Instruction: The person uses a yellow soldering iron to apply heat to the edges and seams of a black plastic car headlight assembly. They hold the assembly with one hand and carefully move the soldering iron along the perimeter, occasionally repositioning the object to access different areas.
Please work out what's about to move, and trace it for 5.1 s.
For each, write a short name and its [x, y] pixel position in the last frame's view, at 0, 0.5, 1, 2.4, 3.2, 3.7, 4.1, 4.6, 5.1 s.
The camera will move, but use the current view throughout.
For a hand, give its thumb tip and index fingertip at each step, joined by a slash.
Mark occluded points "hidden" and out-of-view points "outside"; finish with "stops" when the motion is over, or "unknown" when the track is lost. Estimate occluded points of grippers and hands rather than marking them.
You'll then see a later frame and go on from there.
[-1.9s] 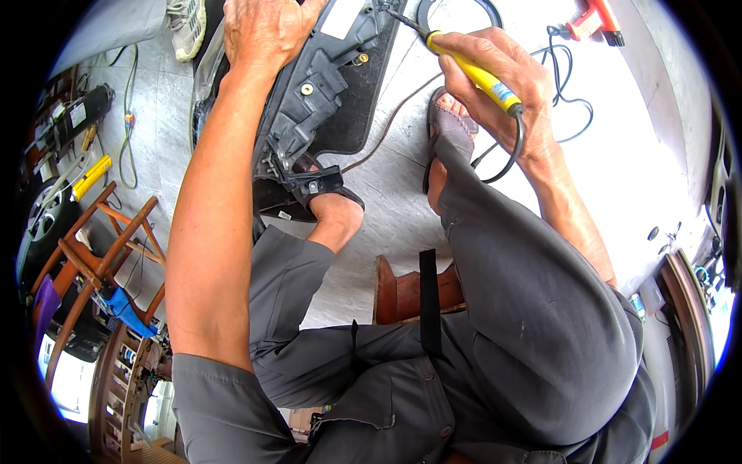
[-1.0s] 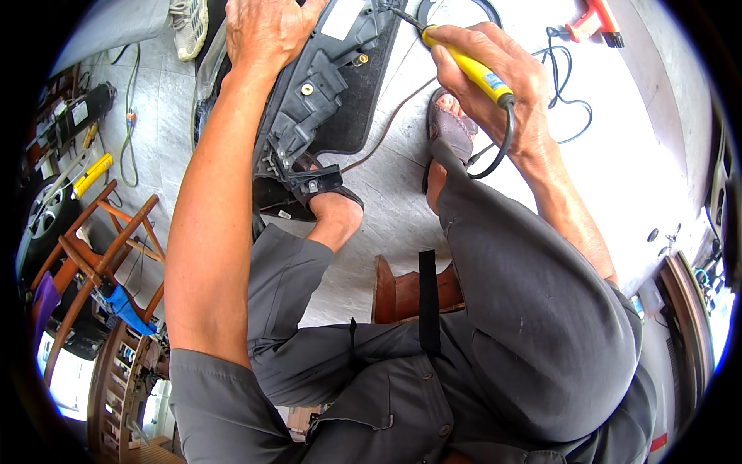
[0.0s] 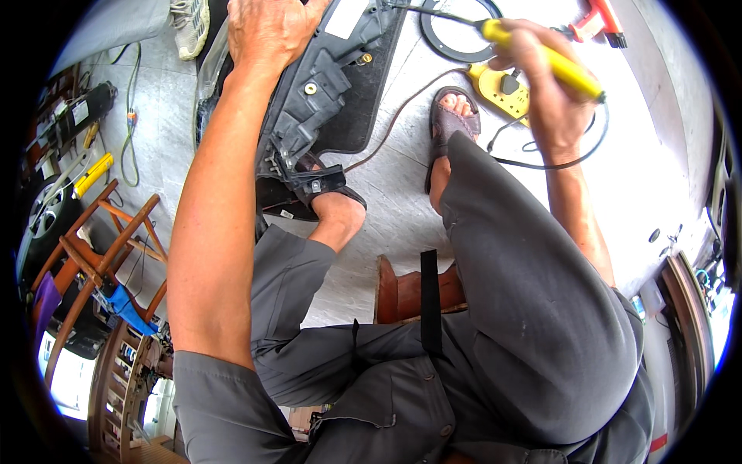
yellow soldering iron: [506, 36] [502, 41] [495, 33] [495, 34] [496, 31] [494, 36] [491, 20] hidden hidden
right hand: [509, 46]/[504, 26] [517, 37]/[502, 41] [509, 29]/[498, 36] [509, 32]/[497, 36] [511, 29]/[496, 31] [509, 32]/[497, 38] [506, 20]/[494, 21] outside outside

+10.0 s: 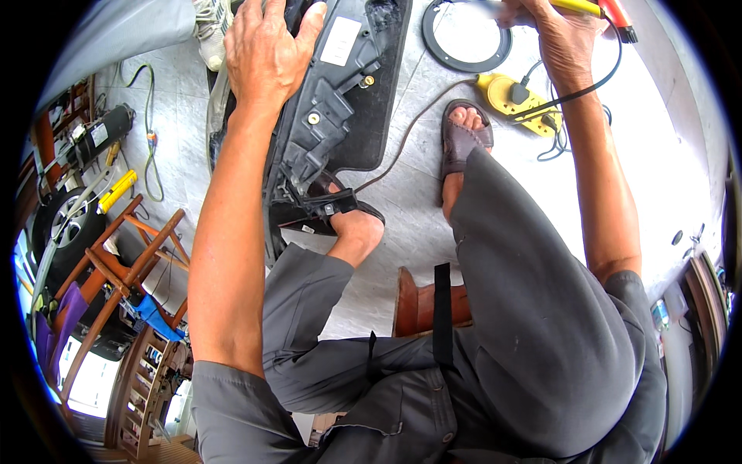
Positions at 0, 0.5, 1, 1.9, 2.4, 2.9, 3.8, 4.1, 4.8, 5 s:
yellow soldering iron: [562, 3] [560, 4] outside [565, 25] [565, 32] [548, 33] [475, 48] [480, 49] [537, 81] [503, 83]
black car headlight assembly: [306, 99] [307, 98] [306, 98] [320, 95] [327, 94] [311, 96] stops
left hand: [315, 10]/outside [315, 11]/outside [317, 11]/outside [372, 5]/outside [372, 2]/outside [358, 7]/outside unknown
right hand: outside outside outside [582, 19]/[567, 25] [584, 36]/[565, 26] [568, 29]/[551, 29] [490, 46]/[475, 48] [490, 60]/[482, 39] [548, 126]/[531, 87] [494, 107]/[504, 101]

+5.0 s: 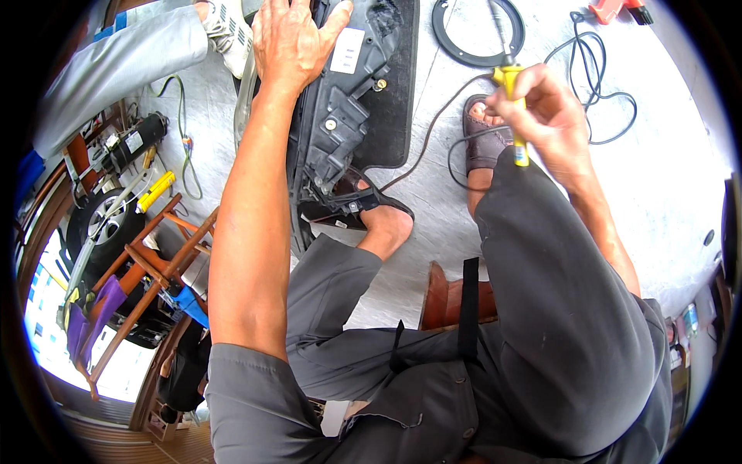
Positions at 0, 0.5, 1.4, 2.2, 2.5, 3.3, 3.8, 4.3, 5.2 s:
yellow soldering iron: [510, 77] [449, 95] [429, 104] [427, 94] [428, 89] [432, 86] [436, 110] [526, 67] [502, 50]
right hand: [503, 102]/[514, 95] [449, 102]/[442, 112] [431, 108]/[425, 130] [430, 100]/[425, 126] [430, 94]/[426, 118] [437, 91]/[430, 115] [437, 118]/[434, 137] [518, 74]/[527, 72] [501, 48]/[510, 70]

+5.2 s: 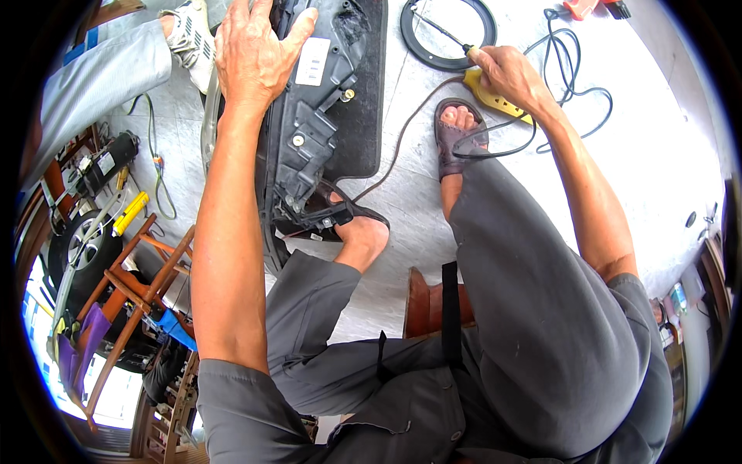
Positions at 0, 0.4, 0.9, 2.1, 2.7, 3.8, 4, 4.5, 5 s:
yellow soldering iron: [474, 53] [475, 52] [479, 52] [474, 53] [468, 52] [458, 56] [458, 55] [456, 56] [466, 54]
left hand: [306, 19]/outside [318, 25]/outside [434, 93]/[428, 60] [418, 78]/[418, 42] [408, 73]/[416, 41] [399, 75]/[416, 42] stops
right hand: [474, 51]/[483, 73] [471, 51]/[475, 63] [476, 52]/[486, 72] [470, 50]/[476, 69] [466, 51]/[468, 72] [457, 53]/[458, 75] [456, 52]/[457, 73] [454, 55]/[455, 78] [466, 64]/[467, 68]

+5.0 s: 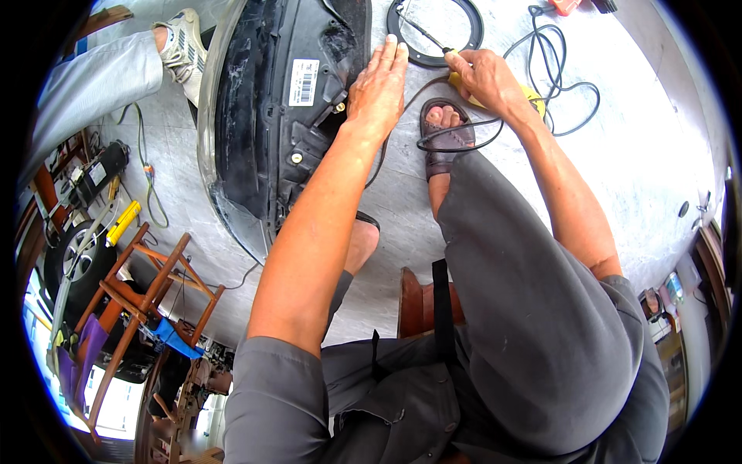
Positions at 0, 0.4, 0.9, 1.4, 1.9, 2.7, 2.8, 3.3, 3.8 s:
yellow soldering iron: [452, 56] [456, 54] [463, 50] [461, 48] [471, 45] [482, 85] [465, 96] [422, 102] [417, 96]
left hand: [389, 82]/[401, 44] [392, 83]/[400, 43] [394, 82]/[401, 45] [394, 82]/[400, 45] [394, 82]/[401, 45] [398, 140]/[401, 104] [333, 115]/[321, 77] [250, 70]/[209, 49] [243, 50]/[212, 33]
right hand: [452, 66]/[453, 70] [453, 58]/[459, 68] [459, 53]/[473, 60] [456, 51]/[470, 60] [466, 46]/[482, 52] [478, 96]/[484, 80] [461, 109]/[468, 92] [417, 112]/[425, 103] [414, 105]/[422, 102]

